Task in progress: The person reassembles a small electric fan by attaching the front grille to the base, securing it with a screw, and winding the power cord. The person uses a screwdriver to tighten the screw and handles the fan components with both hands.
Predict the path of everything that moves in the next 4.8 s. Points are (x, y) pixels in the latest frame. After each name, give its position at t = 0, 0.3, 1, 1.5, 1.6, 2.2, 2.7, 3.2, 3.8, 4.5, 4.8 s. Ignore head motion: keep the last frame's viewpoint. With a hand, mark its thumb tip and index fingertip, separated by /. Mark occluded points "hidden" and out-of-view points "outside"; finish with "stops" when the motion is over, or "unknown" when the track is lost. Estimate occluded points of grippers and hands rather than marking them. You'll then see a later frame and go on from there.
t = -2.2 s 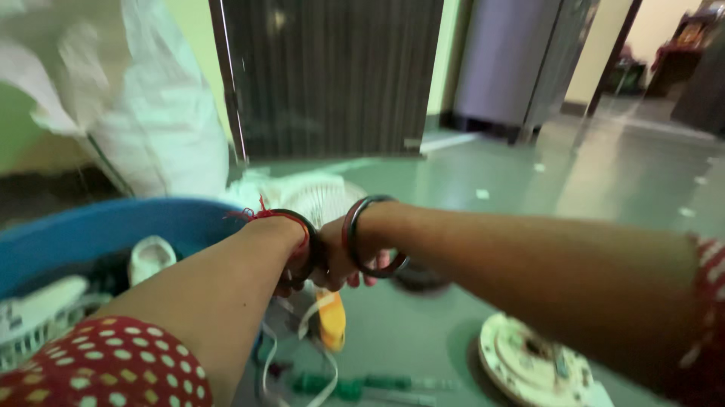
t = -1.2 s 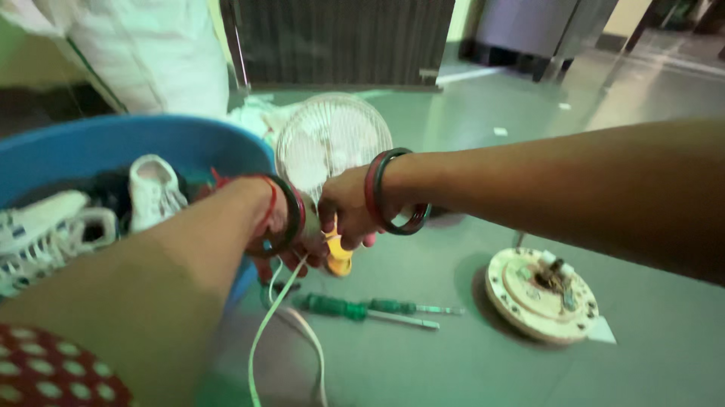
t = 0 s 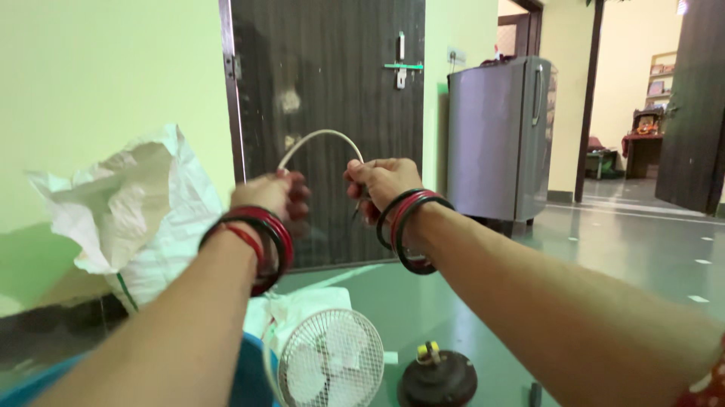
white power cord: (288, 156) (301, 185) (351, 163) (298, 216) (293, 222) (335, 185) (323, 187) (256, 176) (325, 266) (307, 239) (289, 252)
left hand: (286, 166)/(302, 176) (290, 161)/(345, 205) (294, 186)/(299, 184) (222, 111)/(229, 98) (262, 128)/(256, 136) (308, 200)/(340, 217) (294, 125)/(283, 107) (307, 202)/(303, 215) (302, 264)/(311, 290) (256, 155)/(270, 154) (257, 171)/(260, 191)
right hand: (352, 162)/(349, 180) (359, 170)/(348, 182) (340, 197)/(333, 210) (318, 229)/(306, 238) (308, 251)/(306, 254) (355, 186)/(364, 192) (340, 230)/(335, 229) (313, 257)/(312, 248) (340, 264)/(354, 250) (311, 259)/(318, 271) (301, 263)/(300, 257)

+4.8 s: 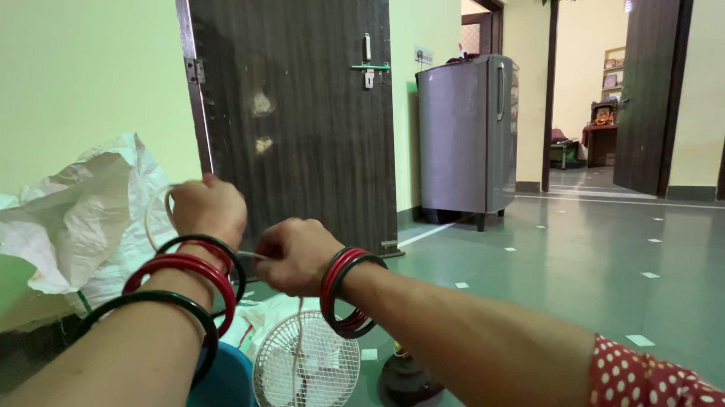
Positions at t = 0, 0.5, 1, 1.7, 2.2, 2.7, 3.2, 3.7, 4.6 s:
white power cord: (247, 256) (262, 276) (297, 247) (218, 289) (279, 276) (320, 200) (242, 291) (275, 287) (306, 248)
left hand: (209, 175)/(214, 195) (265, 264)/(263, 297) (274, 174)/(324, 271) (96, 157)/(133, 190) (288, 219)/(288, 309) (244, 109)/(352, 192) (168, 167)/(194, 216) (277, 224)/(289, 316) (248, 163)/(308, 230)
right hand: (258, 266)/(258, 259) (276, 269)/(273, 261) (311, 260)/(335, 248) (256, 308)/(273, 299) (300, 269)/(322, 262) (324, 233)/(341, 207) (296, 301)/(298, 292) (309, 268)/(315, 262) (328, 226)/(298, 238)

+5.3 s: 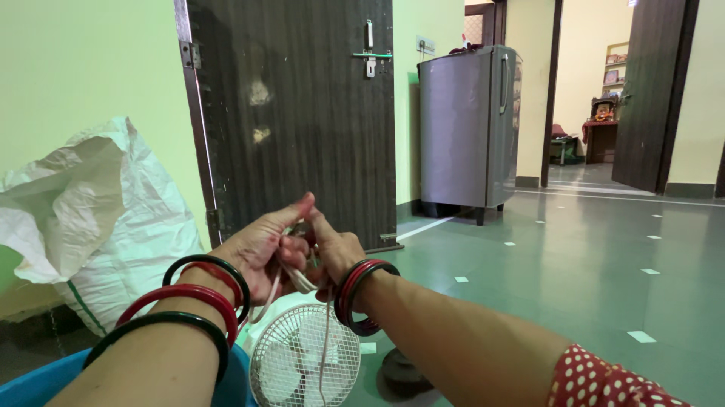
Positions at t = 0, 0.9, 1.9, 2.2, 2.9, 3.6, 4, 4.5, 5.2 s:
white power cord: (294, 271) (281, 286) (295, 268) (301, 256) (326, 240) (293, 258) (256, 296) (275, 332) (274, 359)
left hand: (308, 191)/(299, 226) (280, 210)/(274, 245) (308, 236)/(290, 267) (304, 222)/(306, 252) (333, 197)/(340, 212) (277, 220)/(284, 228) (208, 193)/(218, 189) (281, 304)/(259, 338) (278, 276)/(262, 318)
right hand: (314, 206)/(301, 248) (293, 214)/(284, 246) (312, 219)/(312, 259) (329, 210)/(327, 246) (353, 213)/(335, 241) (328, 242)/(323, 274) (262, 347)/(272, 360) (286, 327)/(281, 318) (296, 328)/(290, 336)

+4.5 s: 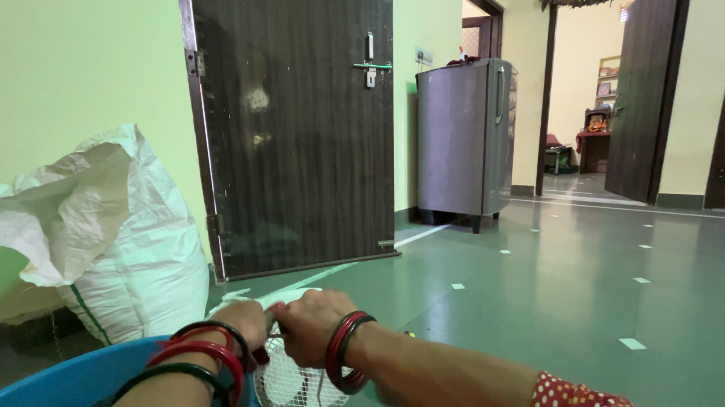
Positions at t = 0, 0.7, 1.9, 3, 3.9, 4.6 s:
white power cord: (274, 336) (274, 363) (274, 338) (279, 322) (272, 323) (265, 346)
left hand: (281, 308)/(258, 342) (278, 280)/(262, 322) (275, 283)/(267, 315) (272, 272)/(262, 299) (255, 279)/(247, 300) (274, 296)/(265, 310)
right hand: (286, 331)/(281, 322) (296, 332)/(290, 340) (293, 336)/(313, 343) (294, 308)/(311, 317) (281, 300)/(307, 322) (307, 354)/(286, 313)

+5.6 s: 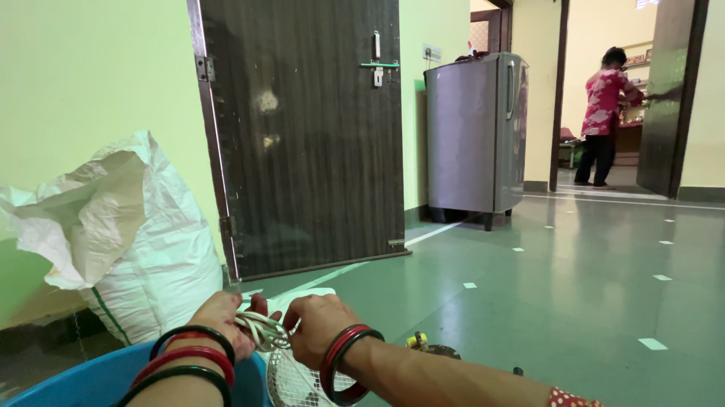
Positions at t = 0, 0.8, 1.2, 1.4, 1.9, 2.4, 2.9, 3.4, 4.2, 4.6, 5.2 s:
white power cord: (264, 330) (257, 334) (244, 339) (250, 337) (279, 333) (277, 336) (276, 304) (281, 308) (280, 339) (275, 341) (317, 325)
left hand: (236, 296)/(246, 303) (228, 304)/(235, 298) (229, 305)/(238, 306) (247, 305)/(255, 311) (271, 288)/(265, 294) (253, 297)/(261, 300) (276, 279)/(284, 292) (288, 273)/(300, 292) (295, 278)/(292, 301) (292, 295)/(277, 311) (310, 312)/(315, 314)
right hand: (293, 337)/(287, 332) (278, 344)/(289, 357) (292, 338)/(303, 357) (321, 323)/(334, 340) (326, 297)/(319, 297) (293, 327)/(290, 318) (287, 314)/(286, 308) (285, 328)/(302, 317) (281, 317)/(290, 324) (283, 310)/(287, 325) (329, 314)/(335, 313)

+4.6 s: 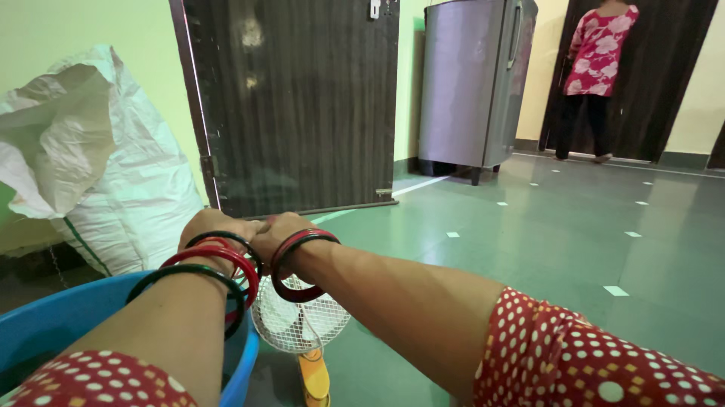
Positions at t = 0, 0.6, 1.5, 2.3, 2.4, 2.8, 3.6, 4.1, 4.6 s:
white power cord: (254, 271) (297, 256) (262, 273) (282, 288) (280, 291) (291, 356) outside stops
small white fan with orange clip base: (301, 304) (301, 304) (301, 304) (301, 304) (301, 304) (301, 304) (301, 304) (309, 324) (309, 329)
left hand: (271, 227)/(256, 243) (289, 242)/(295, 245) (248, 204)/(250, 225) (293, 244)/(277, 274) (290, 262)/(272, 282) (275, 350)/(268, 331) outside/(312, 403) outside/(311, 389) outside
right hand: (261, 239)/(266, 255) (310, 246)/(317, 246) (246, 234)/(260, 239) (288, 260)/(297, 252) (276, 269)/(298, 257) (281, 329)/(296, 327) outside/(340, 393) outside outside

